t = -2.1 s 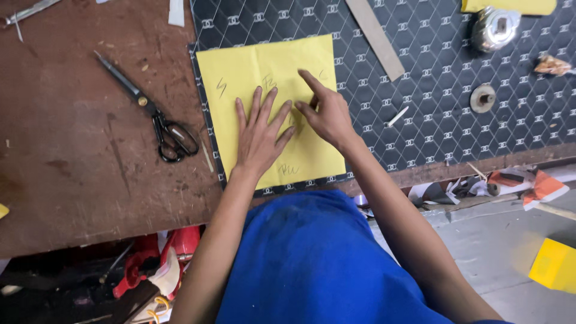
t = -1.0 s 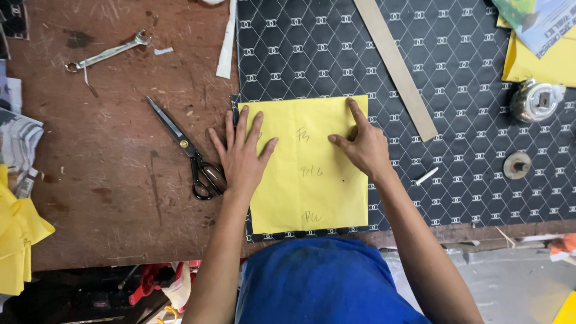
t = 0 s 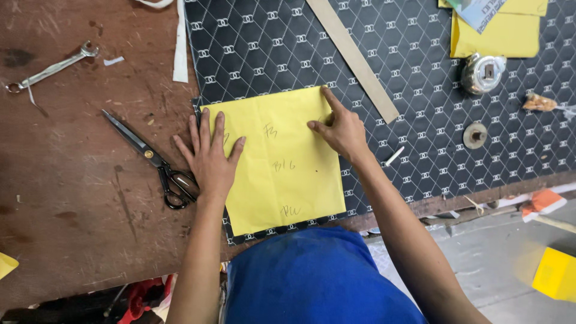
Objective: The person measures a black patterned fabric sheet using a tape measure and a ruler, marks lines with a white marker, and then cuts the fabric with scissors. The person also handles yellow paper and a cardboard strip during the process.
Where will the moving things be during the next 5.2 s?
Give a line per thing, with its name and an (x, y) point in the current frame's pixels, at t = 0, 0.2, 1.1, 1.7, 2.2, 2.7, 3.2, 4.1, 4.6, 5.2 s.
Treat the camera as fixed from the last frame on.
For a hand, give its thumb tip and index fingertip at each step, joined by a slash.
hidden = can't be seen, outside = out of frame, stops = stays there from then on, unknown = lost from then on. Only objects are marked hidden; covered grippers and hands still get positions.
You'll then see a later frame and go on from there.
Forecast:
yellow paper pattern with handwriting: (275, 160) (277, 159) (275, 157) (277, 159) (277, 158) (277, 157) (275, 156) (279, 147) (405, 24) (355, 21)
black-handled tailor scissors: (149, 156) (149, 156) (149, 156) (149, 156) (149, 156) (149, 156) (149, 156) (148, 156) (140, 167) (142, 164)
left hand: (244, 139)/(221, 114) (244, 139)/(221, 114) (245, 138)/(220, 114) (245, 137)/(220, 113) (245, 137)/(220, 112) (245, 137)/(220, 112) (245, 135)/(220, 111) (170, 167)/(136, 160) (172, 179)/(138, 164) (208, 187)/(196, 170)
right hand: (309, 127)/(326, 86) (310, 127)/(326, 86) (313, 120)/(329, 83) (319, 108)/(331, 87) (319, 106)/(330, 91) (318, 106)/(329, 86) (316, 130)/(325, 103) (335, 149)/(342, 137) (410, 81)/(406, 69) (410, 115)/(407, 115)

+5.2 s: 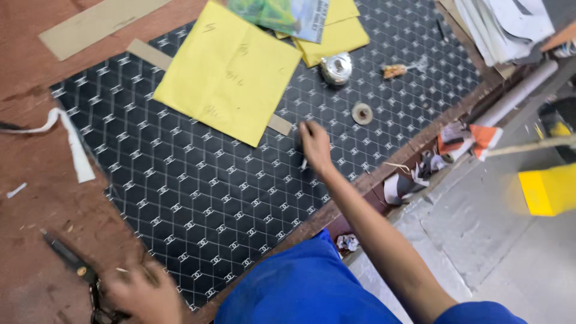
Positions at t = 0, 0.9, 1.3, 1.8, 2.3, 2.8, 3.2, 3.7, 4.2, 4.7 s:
chrome tape measure with yellow blade: (336, 69) (336, 69) (325, 76) (331, 184) (297, 280) (244, 314) outside (224, 319) (221, 323) outside
left hand: (154, 263)/(135, 252) (258, 202)/(254, 190) (288, 195)/(283, 181) (346, 185)/(302, 168) (311, 270)/(268, 264) (258, 301)/(220, 288) (228, 309)/(196, 300) (235, 306)/(203, 300) (233, 310)/(201, 300) (233, 311)/(201, 299)
right hand: (301, 122)/(302, 123) (333, 130)/(339, 120) (325, 98)/(327, 66) (350, 198)/(323, 176) (291, 266)/(288, 264) (152, 187)/(155, 182) (106, 186)/(103, 180) (105, 181)/(103, 173) (100, 183)/(98, 178) (96, 187)/(95, 183)

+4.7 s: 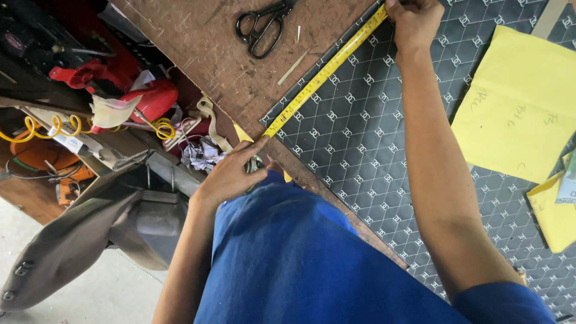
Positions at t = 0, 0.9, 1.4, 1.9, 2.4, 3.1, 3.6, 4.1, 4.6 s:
yellow paper pattern with handwriting: (519, 103) (519, 103) (523, 110) (438, 98) (384, 100) (381, 93) (377, 100) (378, 100) (373, 99)
chrome tape measure with yellow blade: (253, 165) (253, 178) (277, 168) (270, 164) (280, 182) (287, 199) (291, 202) (292, 202) (284, 203)
left hand: (265, 175)/(266, 134) (262, 190)/(267, 151) (274, 177)/(292, 140) (268, 171)/(289, 140) (283, 181)/(296, 150) (292, 196)/(297, 165) (297, 198)/(302, 165) (298, 197)/(302, 165) (291, 199)/(299, 165)
right hand: outside (423, 29)/(425, 24) (440, 122)/(456, 122) (368, 163)/(375, 148) (390, 149)/(403, 135) (364, 128)/(399, 107) (365, 127)/(399, 106) (364, 126)/(398, 106) (409, 129)/(440, 123)

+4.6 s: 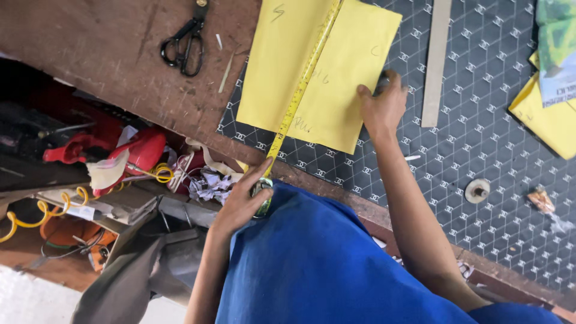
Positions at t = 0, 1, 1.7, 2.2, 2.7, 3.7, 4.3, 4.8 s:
yellow paper pattern with handwriting: (317, 72) (469, 105) stops
chrome tape measure with yellow blade: (261, 196) (218, 176) (225, 174) (225, 175) (225, 174) (222, 182) stops
short white marker stick: hidden hidden hidden hidden hidden (342, 32) outside outside
left hand: (271, 192)/(269, 158) (227, 170)/(230, 143) (236, 166)/(231, 144) (236, 169)/(230, 143) (236, 168)/(231, 142) (232, 175)/(227, 148) stops
right hand: (362, 87)/(390, 70) (321, 78)/(323, 55) (275, 48)/(275, 32) (278, 50)/(280, 33) (277, 49)/(279, 35) (333, 38)/(334, 32) (321, 1)/outside outside

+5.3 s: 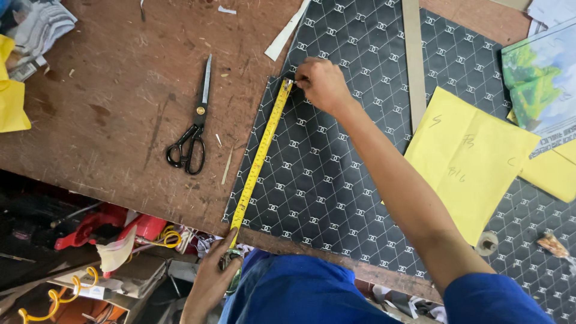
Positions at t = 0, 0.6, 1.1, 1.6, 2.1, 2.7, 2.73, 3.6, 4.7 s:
chrome tape measure with yellow blade: (231, 265) (231, 269) (249, 272) (247, 280) (196, 175) (230, 106) (231, 107) (222, 95) (220, 98)
short white marker stick: (296, 82) (359, 143) hidden hidden hidden hidden hidden hidden hidden
left hand: (239, 259)/(233, 229) (241, 262)/(235, 230) (255, 280)/(265, 243) (258, 282)/(264, 240) (233, 167)/(236, 157) (258, 88)/(258, 79) (257, 89)/(258, 80) (250, 88)/(250, 82) (245, 87)/(247, 82)
right hand: (302, 82)/(301, 80) (358, 145)/(355, 143) (384, 165)/(375, 163) (392, 187)/(386, 189) (377, 171)/(374, 175) (377, 108)/(371, 119) (377, 109)/(371, 119) (366, 107)/(360, 119) (362, 110)/(358, 121)

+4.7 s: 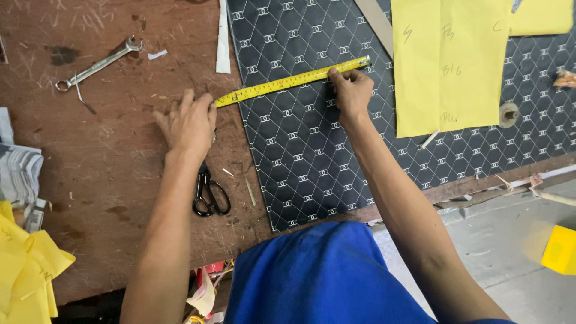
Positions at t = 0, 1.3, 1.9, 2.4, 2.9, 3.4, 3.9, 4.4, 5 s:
yellow paper pattern with handwriting: (450, 63) (345, 83) (321, 90) (321, 90) (321, 90) (317, 87) (449, 57) stops
chrome tape measure with yellow blade: (198, 131) (208, 154) (244, 196) (246, 192) (244, 192) (207, 186) (197, 140) (207, 138) (199, 127)
white marker stick: (430, 139) (430, 139) (418, 147) (409, 154) (407, 151) (464, 126) stops
left hand: (213, 107)/(210, 100) (223, 122)/(214, 117) (251, 160)/(243, 160) (252, 159)/(243, 156) (250, 159)/(243, 159) (209, 147)/(202, 147) (209, 109)/(202, 101) (218, 108)/(215, 99) (219, 106)/(217, 101)
right hand: (329, 62)/(331, 75) (312, 156)/(315, 146) (381, 152)/(397, 139) (391, 157)/(407, 144) (402, 151)/(410, 146) (385, 98)/(400, 95) (505, 82)/(540, 76) (349, 69)/(357, 50) (346, 71)/(351, 56)

